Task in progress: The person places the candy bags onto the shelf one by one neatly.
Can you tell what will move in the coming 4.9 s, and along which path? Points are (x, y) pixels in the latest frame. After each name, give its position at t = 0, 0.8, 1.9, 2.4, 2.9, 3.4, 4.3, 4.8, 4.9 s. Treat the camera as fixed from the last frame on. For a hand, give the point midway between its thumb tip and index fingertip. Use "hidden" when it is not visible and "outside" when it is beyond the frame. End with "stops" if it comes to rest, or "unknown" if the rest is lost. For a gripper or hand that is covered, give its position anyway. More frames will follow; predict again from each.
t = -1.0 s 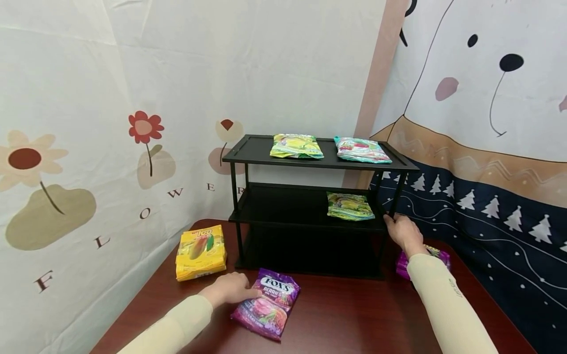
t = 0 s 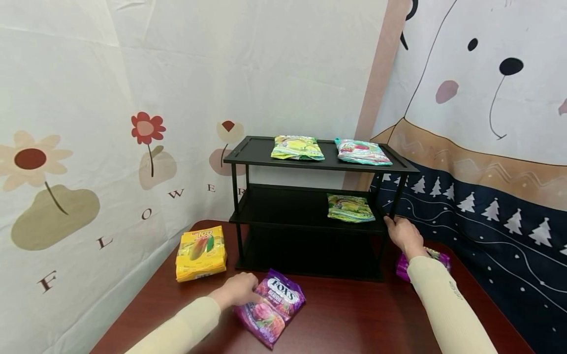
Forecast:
purple Fox's berries candy bag: (271, 308) (276, 306) (278, 277) (281, 259) (283, 244) (283, 226) (288, 211) stops
left hand: (251, 299) (258, 292) (263, 268) (262, 251) (261, 238) (261, 220) (267, 202) (269, 202) (273, 205)

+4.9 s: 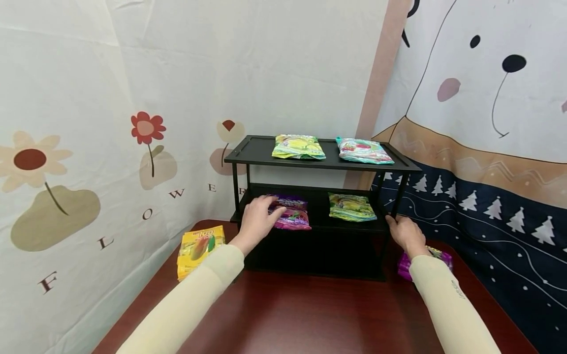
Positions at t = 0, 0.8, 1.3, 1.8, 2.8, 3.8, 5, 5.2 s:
left hand: (274, 204) (284, 229) (278, 226) (281, 227) (287, 232) (289, 233) (288, 234) (284, 235)

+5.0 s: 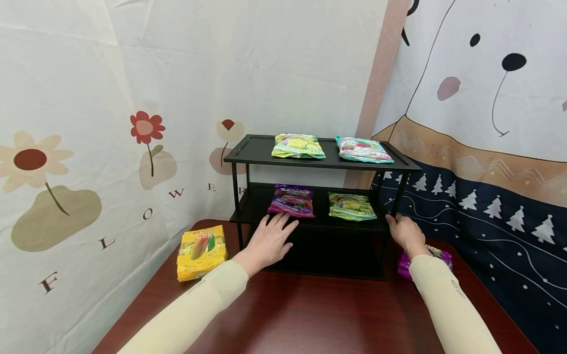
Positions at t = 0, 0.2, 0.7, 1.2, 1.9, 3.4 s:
left hand: (288, 233) (284, 234) (277, 249) (254, 270) (200, 250) unknown

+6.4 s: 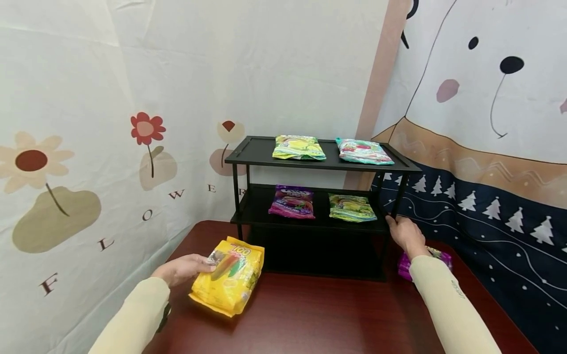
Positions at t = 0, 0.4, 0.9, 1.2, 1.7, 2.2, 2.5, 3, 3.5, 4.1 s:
yellow mango candy bag: (228, 276) (248, 275) (266, 267) (275, 260) (279, 257) stops
left hand: (212, 273) (228, 271) (247, 264) (257, 258) (255, 249) (253, 248) (260, 252) (265, 270) (264, 267) (268, 270)

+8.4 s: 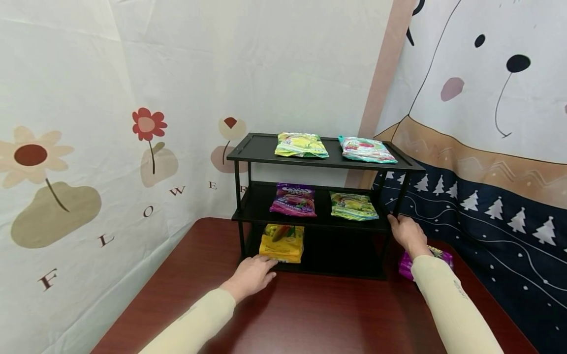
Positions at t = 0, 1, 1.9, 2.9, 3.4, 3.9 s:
left hand: (268, 270) (241, 254) (227, 210) (233, 204) stops

